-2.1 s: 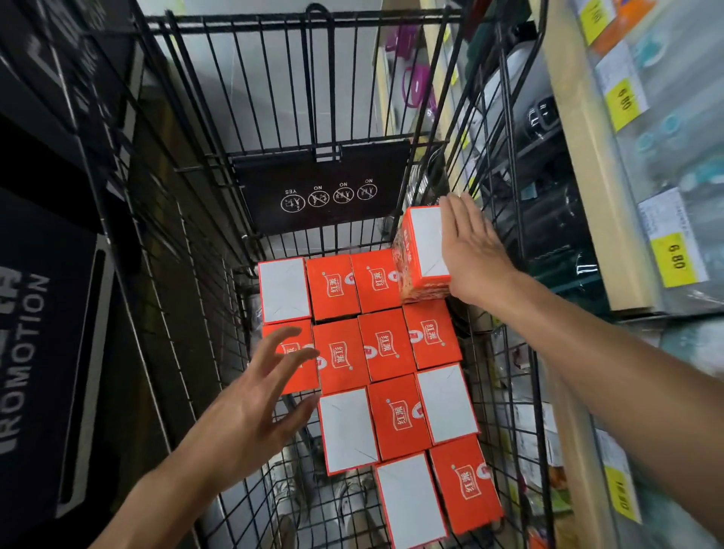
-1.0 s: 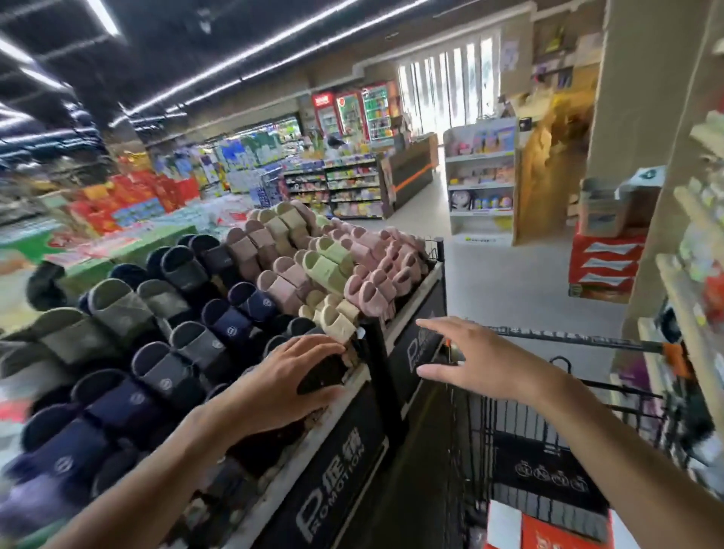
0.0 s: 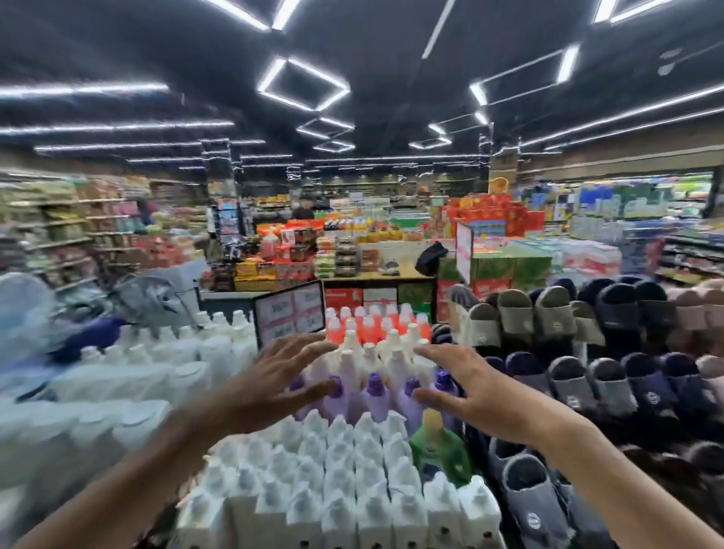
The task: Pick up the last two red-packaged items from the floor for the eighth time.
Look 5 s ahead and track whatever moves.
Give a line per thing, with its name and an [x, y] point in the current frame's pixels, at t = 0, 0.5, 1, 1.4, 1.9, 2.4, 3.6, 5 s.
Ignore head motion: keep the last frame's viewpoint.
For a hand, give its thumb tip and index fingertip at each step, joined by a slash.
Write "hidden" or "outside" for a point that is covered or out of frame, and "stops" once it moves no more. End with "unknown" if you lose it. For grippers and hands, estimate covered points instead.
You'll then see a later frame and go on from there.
left hand: [332, 384]/[340, 345] [151, 454]/[155, 397] outside outside outside outside outside outside
right hand: [416, 394]/[413, 345] [263, 423]/[240, 368] [183, 484]/[136, 437] outside outside outside outside outside

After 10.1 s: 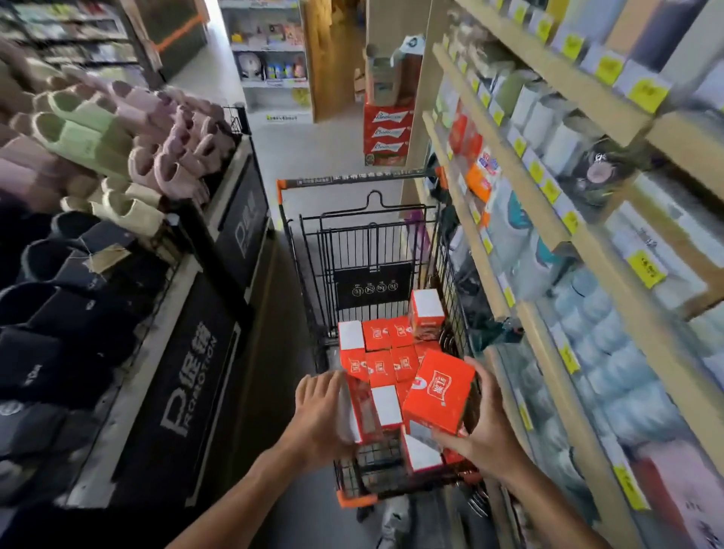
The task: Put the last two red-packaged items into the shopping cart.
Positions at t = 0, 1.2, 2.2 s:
red food box with red logo top: [439, 396] [427, 359] [432, 335]
left hand: [371, 446]/[350, 367] [376, 422]/[367, 369] [390, 382]/[390, 348]
right hand: [429, 433]/[463, 357] [424, 385]/[440, 340] [444, 352]/[441, 308]

